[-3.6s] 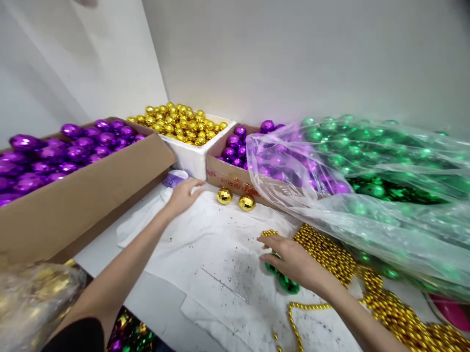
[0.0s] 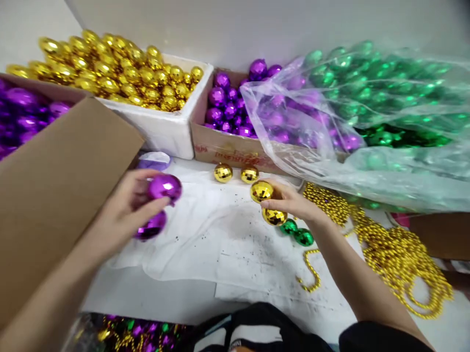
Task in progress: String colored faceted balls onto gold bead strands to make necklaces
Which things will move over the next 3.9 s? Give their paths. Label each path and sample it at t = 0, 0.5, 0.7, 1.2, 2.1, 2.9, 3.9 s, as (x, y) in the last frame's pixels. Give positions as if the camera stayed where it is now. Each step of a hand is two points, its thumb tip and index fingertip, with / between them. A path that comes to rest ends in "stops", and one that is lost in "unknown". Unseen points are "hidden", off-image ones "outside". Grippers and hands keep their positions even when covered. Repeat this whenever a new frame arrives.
small purple faceted ball: (164, 188) (249, 196) (252, 196) (254, 192) stops
small purple faceted ball: (151, 225) (249, 212) stops
small gold faceted ball: (261, 192) (263, 195) (268, 199) stops
large clear bag of green balls: (371, 127) (371, 127) (371, 127) (393, 135) (389, 126) stops
left hand: (165, 191)/(158, 177) (255, 196)/(248, 188) (259, 196)/(250, 187) (225, 193)/(221, 192) (228, 211)/(223, 212) (211, 219)/(210, 220) (211, 222)/(210, 222)
right hand: (259, 205)/(253, 189) (262, 201)/(268, 187) (269, 200)/(274, 185) (299, 123)/(298, 102) (263, 127)/(265, 123) (276, 143)/(267, 142) (282, 111)/(279, 92)

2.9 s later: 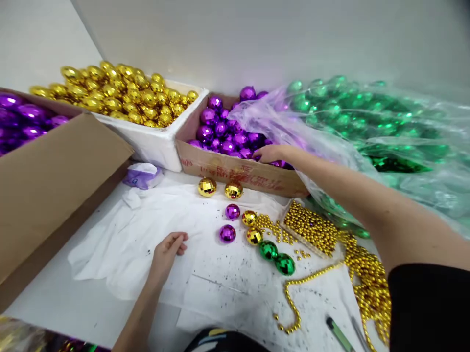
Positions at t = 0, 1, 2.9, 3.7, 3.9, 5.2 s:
large purple faceted ball: hidden (256, 124) (197, 199) stops
large purple faceted ball: hidden (276, 146) (218, 206) stops
left hand: (184, 234)/(186, 235) (184, 237)/(186, 237) outside outside outside outside
right hand: (259, 162)/(252, 161) (254, 134)/(255, 117) outside/(326, 342) outside outside unknown

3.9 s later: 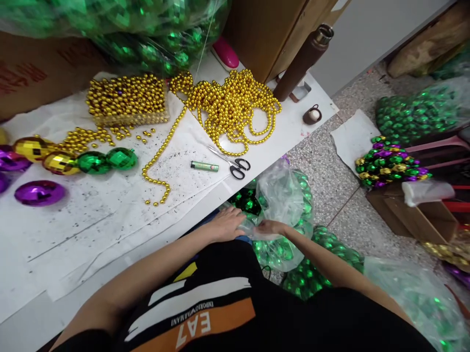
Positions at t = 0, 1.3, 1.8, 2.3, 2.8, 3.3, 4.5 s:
left hand: (243, 232)/(246, 220) (236, 235)/(234, 225) (218, 235)/(223, 221) (215, 245)/(221, 229) (217, 242)/(222, 228) (222, 240)/(226, 228) (199, 264)/(187, 201)

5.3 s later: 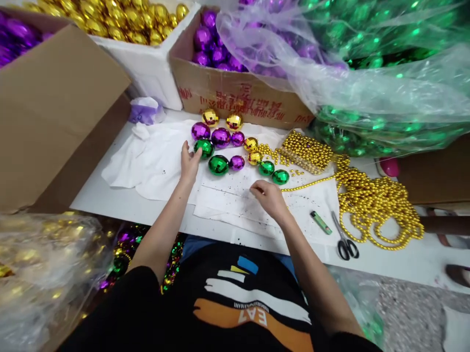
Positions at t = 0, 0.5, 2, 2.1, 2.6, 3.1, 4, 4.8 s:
small purple faceted ball: (236, 163) (236, 163) (236, 163) (236, 163) (236, 163) (236, 163) (251, 164) (243, 170)
long thin needle: (228, 191) (228, 191) (256, 182) (248, 184) (349, 195) (318, 194) (282, 195) (267, 205)
left hand: (203, 146)/(188, 139) (220, 181)/(206, 160) (302, 202)/(309, 205) (283, 201)/(292, 208) (267, 185)/(267, 183) (260, 140)/(264, 140) (246, 148)/(255, 158) (235, 161)/(253, 162)
right hand: (252, 187)/(250, 192) (248, 195)/(244, 194) (300, 214)/(290, 218) (284, 219)/(276, 222) (329, 216)/(327, 219) (318, 217)/(314, 214) (291, 220)/(288, 219) (288, 230)/(281, 230)

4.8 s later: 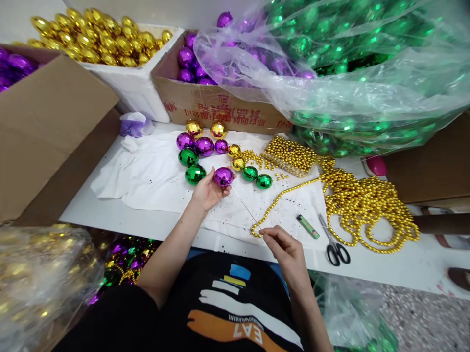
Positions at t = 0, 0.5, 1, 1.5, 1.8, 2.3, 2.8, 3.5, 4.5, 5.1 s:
small purple faceted ball: (223, 177) (233, 186) (235, 198) (218, 184) (219, 186) (225, 189) (226, 191) (231, 188) (232, 202) (234, 203)
long thin needle: (247, 210) (246, 210) (251, 217) (264, 199) (245, 210) (246, 212) (255, 207) (271, 207) (254, 222) (246, 215)
left hand: (215, 168)/(231, 168) (225, 171)/(240, 175) (233, 201)/(243, 185) (227, 194)/(221, 174) (227, 193)/(222, 175) (230, 197)/(233, 182) (232, 198)/(228, 180) (221, 180)/(236, 182) (223, 194)/(238, 198) (226, 195)/(240, 198)
right hand: (264, 234)/(259, 235) (257, 227)/(253, 229) (256, 231)/(254, 230) (280, 231)/(278, 224) (271, 237)/(263, 229) (269, 237)/(261, 233) (279, 226)/(274, 227) (305, 222)/(307, 224) (275, 240)/(274, 236) (254, 227)/(242, 218)

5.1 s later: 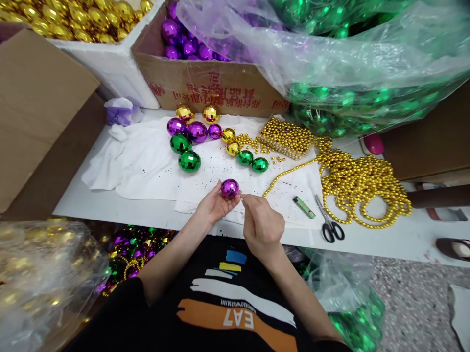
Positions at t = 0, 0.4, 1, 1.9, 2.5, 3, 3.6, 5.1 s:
small purple faceted ball: (230, 189) (233, 190) (256, 204) (280, 199) stops
long thin needle: (240, 196) (240, 195) hidden hidden (421, 92) (272, 175) (252, 183) (269, 182)
tiny gold bead: hidden hidden hidden hidden hidden (259, 154) (233, 163) hidden
left hand: (221, 181)/(235, 183) (223, 182)/(236, 184) (247, 194)/(251, 193) (241, 203)/(243, 206) (278, 157)/(279, 162) (257, 150)/(260, 149) (232, 163)/(236, 161) (252, 170)/(252, 163)
right hand: (249, 207)/(237, 198) (245, 202)/(235, 194) (270, 217)/(266, 221) (328, 171)/(316, 173) (342, 171)/(331, 174) (288, 197)/(283, 188) (273, 211)/(267, 202) (275, 204)/(276, 204)

